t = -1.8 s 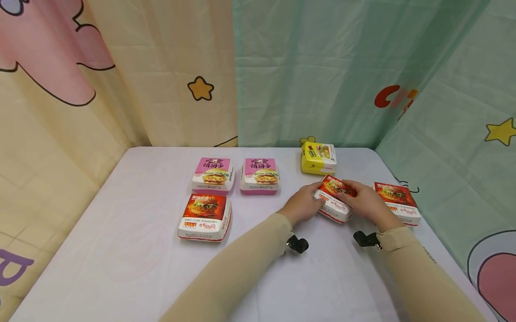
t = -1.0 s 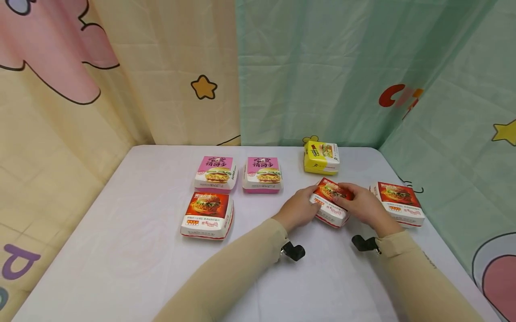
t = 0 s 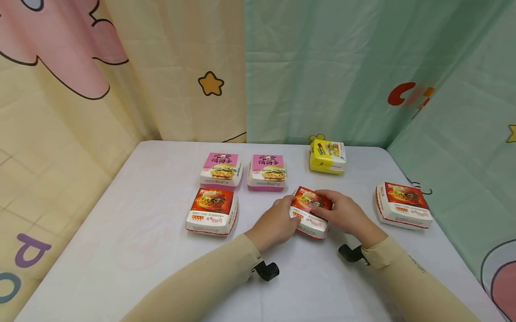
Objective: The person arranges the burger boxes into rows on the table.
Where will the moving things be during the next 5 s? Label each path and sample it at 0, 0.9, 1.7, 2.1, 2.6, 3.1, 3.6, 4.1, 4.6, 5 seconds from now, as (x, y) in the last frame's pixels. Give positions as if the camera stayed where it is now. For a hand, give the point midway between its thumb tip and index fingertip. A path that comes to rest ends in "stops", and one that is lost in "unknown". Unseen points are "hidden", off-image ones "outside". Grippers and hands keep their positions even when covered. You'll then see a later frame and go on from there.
red and white burger box: (310, 212) (279, 212) (275, 210) (275, 210) (274, 210) stops
left hand: (296, 208) (265, 212) (262, 210) (262, 210) (262, 211) stops
right hand: (311, 202) (280, 202) (282, 206) stops

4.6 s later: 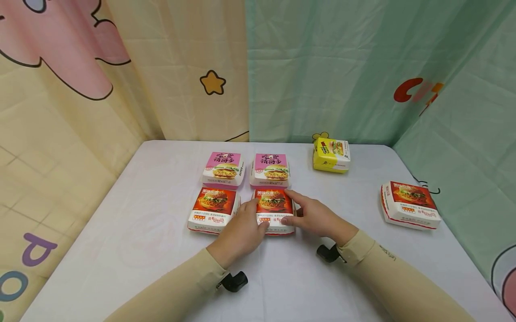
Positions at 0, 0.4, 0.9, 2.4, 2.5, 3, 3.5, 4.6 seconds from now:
right hand: (281, 207) (281, 206) (281, 206) (281, 204) (281, 204) (281, 205) (282, 203) (308, 191)

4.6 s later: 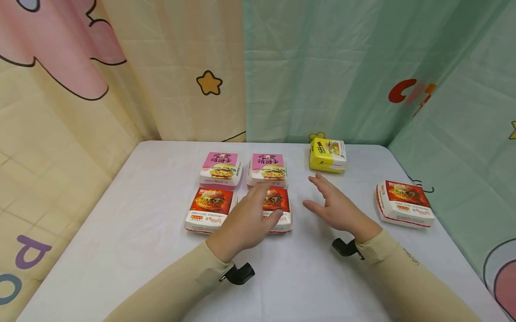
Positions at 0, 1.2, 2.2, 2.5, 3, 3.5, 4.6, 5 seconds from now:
left hand: (276, 199) (315, 177) (324, 156) (322, 154) (324, 159) (324, 161) (319, 161) (318, 160)
right hand: (305, 190) (339, 169) (339, 155) (338, 155) (335, 156) (335, 158) (337, 163) (337, 165)

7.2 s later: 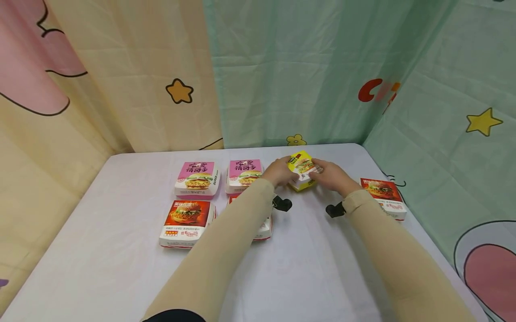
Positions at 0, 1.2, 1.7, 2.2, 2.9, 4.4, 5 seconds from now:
right hand: (310, 167) (303, 169) (303, 171) stops

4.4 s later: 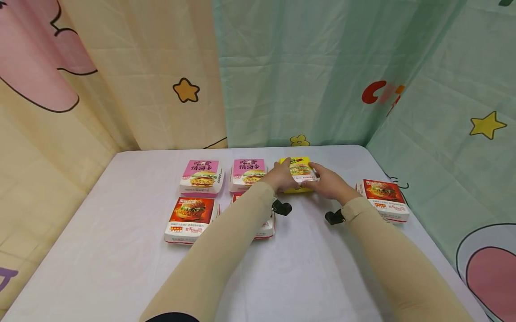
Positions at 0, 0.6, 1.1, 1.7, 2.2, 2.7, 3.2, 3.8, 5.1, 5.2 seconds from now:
red and white burger box: (384, 200) (384, 200) (384, 200) (384, 200) (384, 200) (384, 200) (382, 200) (375, 199) (361, 200) (361, 201)
left hand: (293, 172) (293, 171) (294, 169) (293, 169) (293, 165) (308, 153) (345, 176) (355, 194) (350, 197) (350, 197)

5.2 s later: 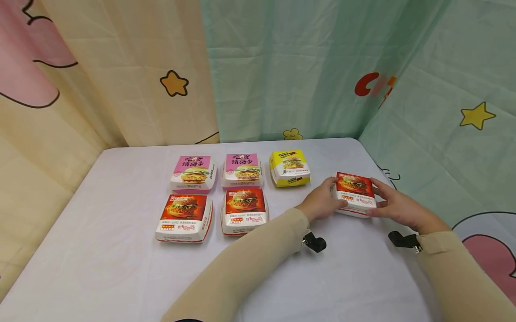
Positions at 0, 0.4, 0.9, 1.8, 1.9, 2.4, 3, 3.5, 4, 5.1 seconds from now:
red and white burger box: (354, 194) (352, 195) (342, 197) (332, 198) (332, 198) (326, 199) (319, 200) (313, 199) (309, 199) (302, 199)
left hand: (344, 190) (341, 193) (330, 196) (319, 198) (318, 198) (313, 199) (305, 200) (300, 198) (297, 199) (293, 201)
right hand: (367, 195) (365, 196) (354, 197) (343, 198) (342, 198) (337, 198) (328, 199) (324, 198) (319, 198) (311, 193)

